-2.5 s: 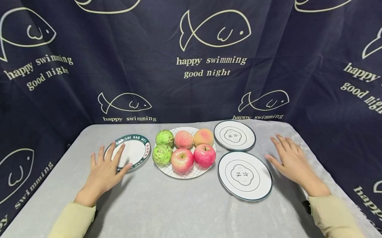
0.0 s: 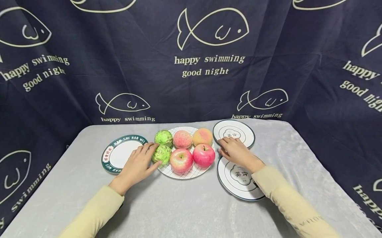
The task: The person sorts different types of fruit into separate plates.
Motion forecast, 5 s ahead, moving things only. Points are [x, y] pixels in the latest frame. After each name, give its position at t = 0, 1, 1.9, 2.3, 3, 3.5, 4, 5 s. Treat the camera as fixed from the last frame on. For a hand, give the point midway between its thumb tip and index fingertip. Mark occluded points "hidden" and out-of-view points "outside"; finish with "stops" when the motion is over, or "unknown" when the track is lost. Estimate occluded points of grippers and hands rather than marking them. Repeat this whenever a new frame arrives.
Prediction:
green custard apple: [161, 155] [161, 155] [161, 154] [161, 153] [159, 152] [153, 150] [143, 146] [122, 146]
left hand: [163, 154] [168, 153] [168, 153] [167, 153] [164, 152] [158, 149] [149, 145] [125, 145]
right hand: [222, 146] [216, 152] stops

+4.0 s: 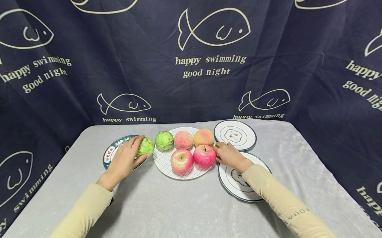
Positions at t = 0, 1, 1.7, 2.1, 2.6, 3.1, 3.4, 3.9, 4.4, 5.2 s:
green custard apple: [144, 147] [123, 147] [119, 149] stops
left hand: [150, 146] [127, 146] [121, 147] [121, 147] [121, 147] [122, 146] [122, 146] [128, 142] [139, 141] [155, 141]

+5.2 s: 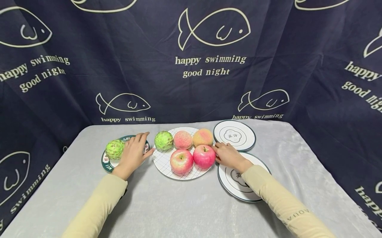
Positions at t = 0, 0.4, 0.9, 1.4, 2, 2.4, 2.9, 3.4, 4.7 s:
green custard apple: [164, 141] [164, 141] [164, 141] [164, 141] [165, 141] [165, 141] [165, 141] [163, 141] [142, 142]
left hand: [154, 141] [159, 140] [166, 140] [168, 140] [170, 141] [170, 141] [169, 141] [167, 141] [147, 143]

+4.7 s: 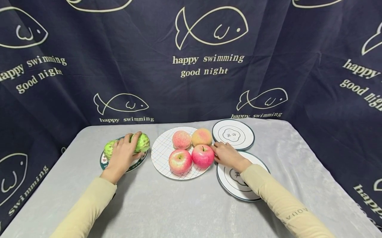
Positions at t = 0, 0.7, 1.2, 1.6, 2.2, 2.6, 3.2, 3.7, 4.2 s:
green custard apple: [140, 143] [136, 147] stops
left hand: [145, 143] [140, 148] [139, 149] [140, 150] [140, 150] [142, 148] [149, 144] [155, 148] [159, 152]
right hand: [215, 153] [214, 153] [215, 153] [215, 153] [215, 153] [215, 153] [216, 151] [218, 146] [217, 139]

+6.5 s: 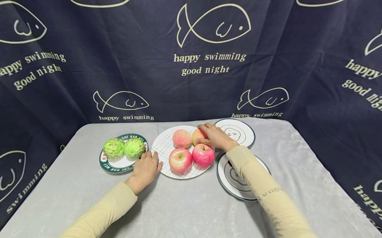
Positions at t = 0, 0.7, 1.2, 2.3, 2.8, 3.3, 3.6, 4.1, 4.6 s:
yellow and pink peach: [201, 136] [201, 137] [202, 136] [207, 135] [216, 132] [224, 130] [230, 131] [238, 131] [242, 131]
right hand: [201, 135] [201, 135] [200, 135] [207, 131] [216, 129] [225, 127] [231, 126] [240, 126] [244, 126]

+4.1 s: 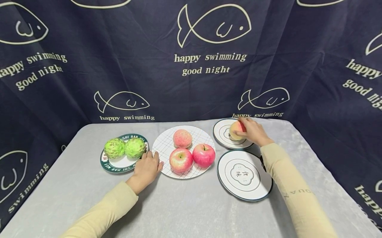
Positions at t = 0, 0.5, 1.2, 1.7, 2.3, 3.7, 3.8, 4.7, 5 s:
right hand: [240, 126] [244, 126] [245, 125] [245, 125] [246, 124] [225, 126] [223, 127] [202, 131] [196, 133]

